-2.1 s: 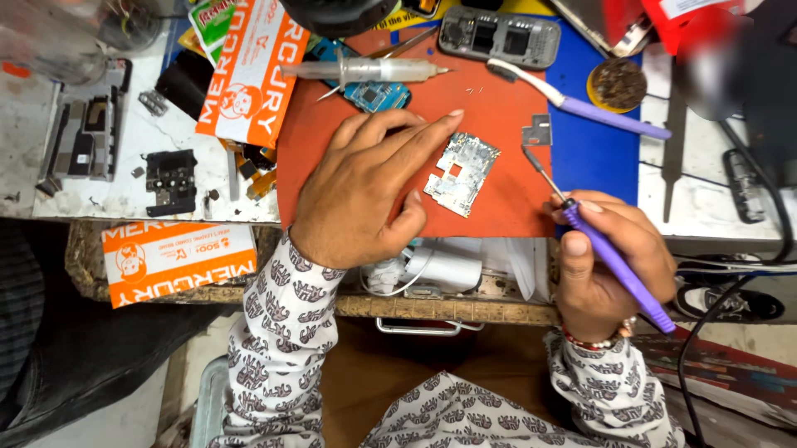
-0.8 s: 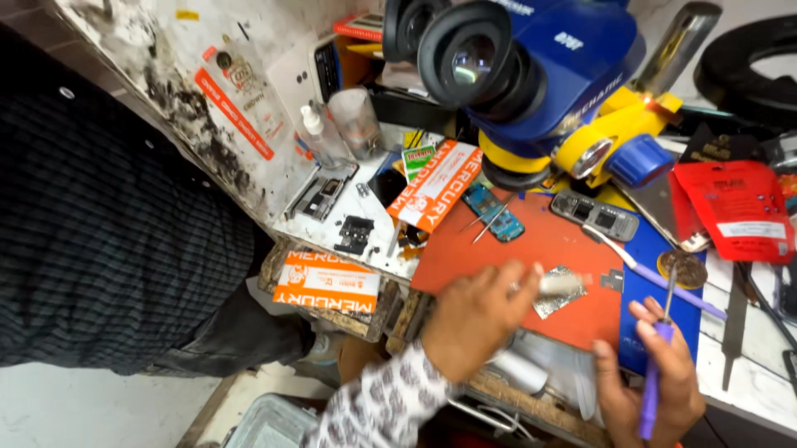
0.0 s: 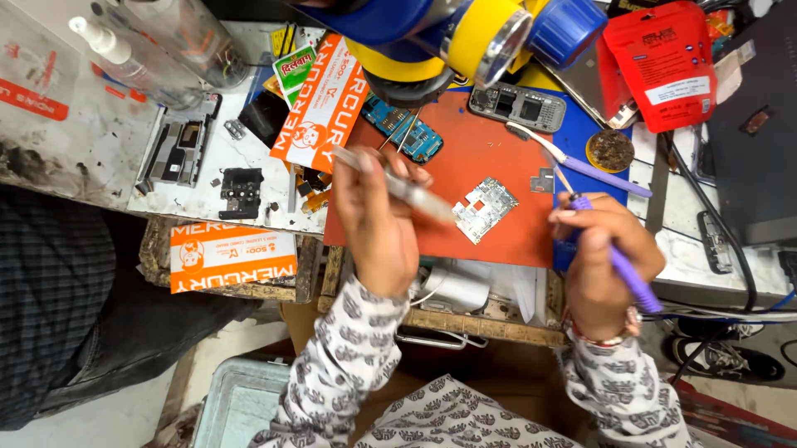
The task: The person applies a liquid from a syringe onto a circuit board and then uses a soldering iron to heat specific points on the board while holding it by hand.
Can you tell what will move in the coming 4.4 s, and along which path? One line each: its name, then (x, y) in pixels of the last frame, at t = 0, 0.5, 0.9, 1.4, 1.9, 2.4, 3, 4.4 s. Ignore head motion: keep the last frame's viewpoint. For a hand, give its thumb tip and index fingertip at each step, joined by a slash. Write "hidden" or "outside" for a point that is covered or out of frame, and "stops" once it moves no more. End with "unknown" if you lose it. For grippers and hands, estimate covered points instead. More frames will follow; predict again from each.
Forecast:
clear plastic syringe: (401, 188) (411, 164) (404, 165) (402, 167) (408, 166) (409, 164) stops
purple soldering iron: (608, 246) (596, 254) (581, 265) (575, 262) (574, 256) (576, 253) stops
left hand: (367, 163)/(379, 161) (332, 122)/(385, 152) (327, 128)/(387, 159) (328, 134)/(389, 170) (334, 131)/(392, 169) (337, 128)/(392, 168) stops
right hand: (584, 226)/(570, 210) (566, 236)/(571, 228) (550, 245)/(558, 240) (546, 243)/(551, 240) (543, 237)/(548, 235) stops

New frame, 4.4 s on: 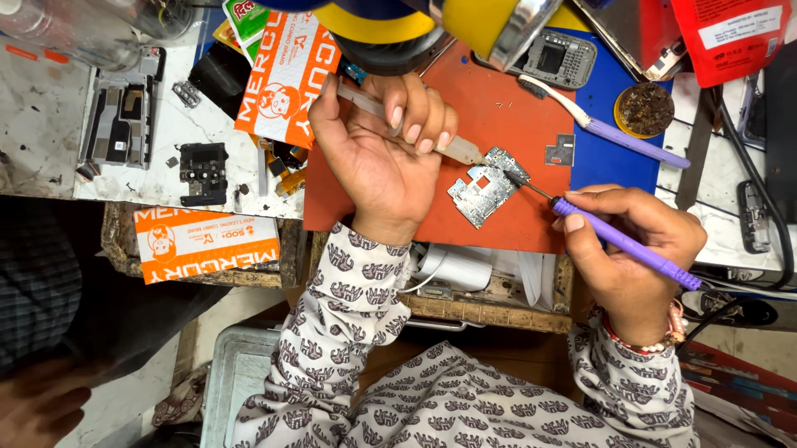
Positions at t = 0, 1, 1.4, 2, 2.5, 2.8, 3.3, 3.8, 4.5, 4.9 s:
clear plastic syringe: (412, 126) (414, 129) (408, 125) (364, 76) (352, 66) (359, 43) hidden hidden hidden hidden
small silver circuit board: (487, 188) (487, 188) (487, 188) (487, 188) (487, 188) (487, 188) (487, 188) (490, 189) (473, 217) (475, 210)
orange and white Mercury packet: (286, 76) (286, 76) (286, 76) (286, 76) (286, 76) (266, 78) (266, 73) (279, 86) stops
left hand: (322, 80)/(389, 127) (326, 80)/(387, 131) (312, 79)/(380, 124) (348, 65)/(298, 29) (348, 56)/(285, 37) (346, 63)/(276, 25) (413, 86)/(419, 60) (488, 242)/(530, 115) (464, 265)/(524, 132) (487, 259)/(502, 129)
right hand: (570, 210)/(576, 208) (570, 209)/(575, 207) (572, 207)/(576, 205) (584, 203)/(586, 195) (582, 206)/(585, 195) (580, 205)/(583, 192) (572, 207)/(582, 190) (581, 210)/(586, 197) (576, 223)/(574, 206) (563, 220)/(564, 206)

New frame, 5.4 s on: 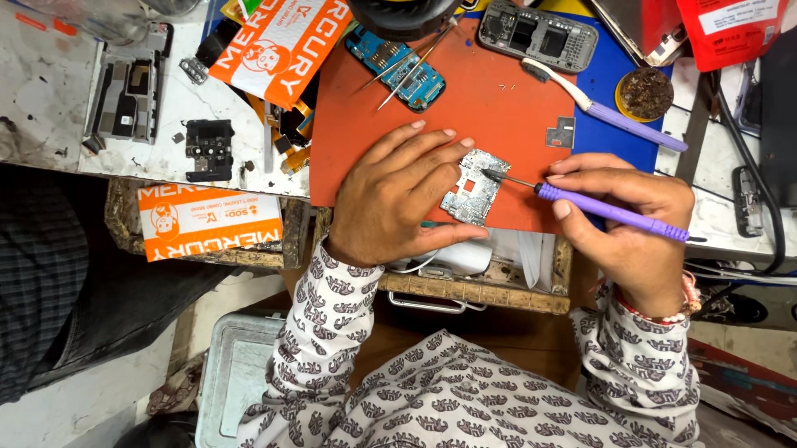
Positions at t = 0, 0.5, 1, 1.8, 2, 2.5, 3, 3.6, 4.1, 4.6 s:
purple soldering iron: (592, 207) (589, 206) (590, 206) (607, 211) (611, 212) (602, 208) stops
small silver circuit board: (476, 188) (476, 188) (478, 188) (491, 198) (489, 197) (486, 192) (485, 192) (486, 193) (485, 193) hidden
left hand: (483, 233)/(454, 175) (482, 233)/(453, 175) (483, 234)/(453, 176) (513, 240)/(500, 170) (502, 238)/(481, 177) (492, 237)/(464, 177) (491, 239)/(458, 184) stops
right hand: (559, 201)/(559, 183) (555, 200)/(556, 181) (555, 200)/(557, 182) (579, 217)/(576, 195) (576, 213)/(570, 193) (566, 205)/(567, 186) stops

